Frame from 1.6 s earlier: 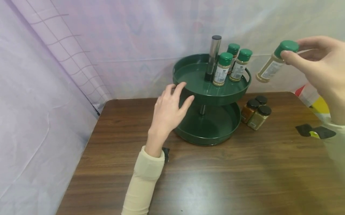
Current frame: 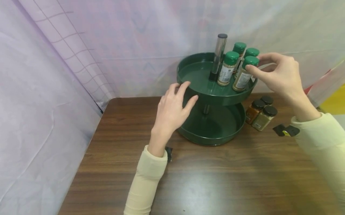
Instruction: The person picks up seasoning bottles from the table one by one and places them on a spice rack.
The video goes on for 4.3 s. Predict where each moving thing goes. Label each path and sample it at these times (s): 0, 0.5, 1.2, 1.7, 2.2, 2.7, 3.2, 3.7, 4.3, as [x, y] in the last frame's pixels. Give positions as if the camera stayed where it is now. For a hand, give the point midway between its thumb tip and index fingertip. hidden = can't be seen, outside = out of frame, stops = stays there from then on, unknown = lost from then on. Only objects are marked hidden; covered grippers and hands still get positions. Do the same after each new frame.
black-capped jar of olive-green spice: [265, 118] [265, 118] [265, 118] [265, 118] [265, 118] [265, 119] [268, 119] [269, 117] [251, 106]
left hand: [192, 89] [185, 87] [180, 102] [177, 115] [179, 121] stops
right hand: [250, 66] [253, 65] [288, 74] [283, 95] [267, 107] [265, 110] [271, 111] [273, 108] [257, 99]

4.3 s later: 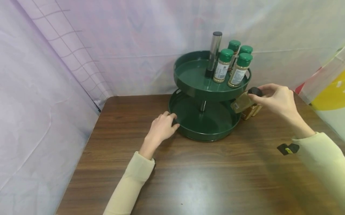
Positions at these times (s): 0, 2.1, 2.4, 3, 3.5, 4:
black-capped jar of olive-green spice: [246, 100] [214, 104] stops
right hand: [252, 95] [221, 91] unknown

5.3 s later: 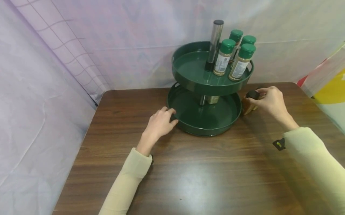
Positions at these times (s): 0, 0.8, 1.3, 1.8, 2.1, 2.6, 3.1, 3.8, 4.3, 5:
black-capped jar of red-brown spice: [249, 103] [255, 97] [253, 91] [240, 94] [234, 96] [228, 99] stops
right hand: [250, 97] [260, 91] [261, 85] [247, 86] [239, 88] [234, 86] [234, 85] [236, 86] [241, 85] [259, 84]

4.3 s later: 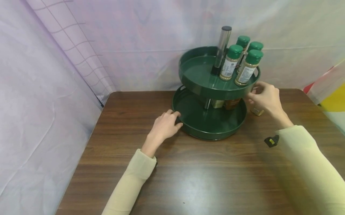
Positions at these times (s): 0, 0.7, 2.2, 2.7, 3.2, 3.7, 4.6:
black-capped jar of yellow-brown spice: [258, 110] [258, 110] [262, 104] [269, 102] [266, 102] [252, 105] [224, 111]
right hand: [247, 90] [264, 90] [265, 97] [272, 94] [267, 93] [256, 95] [228, 103]

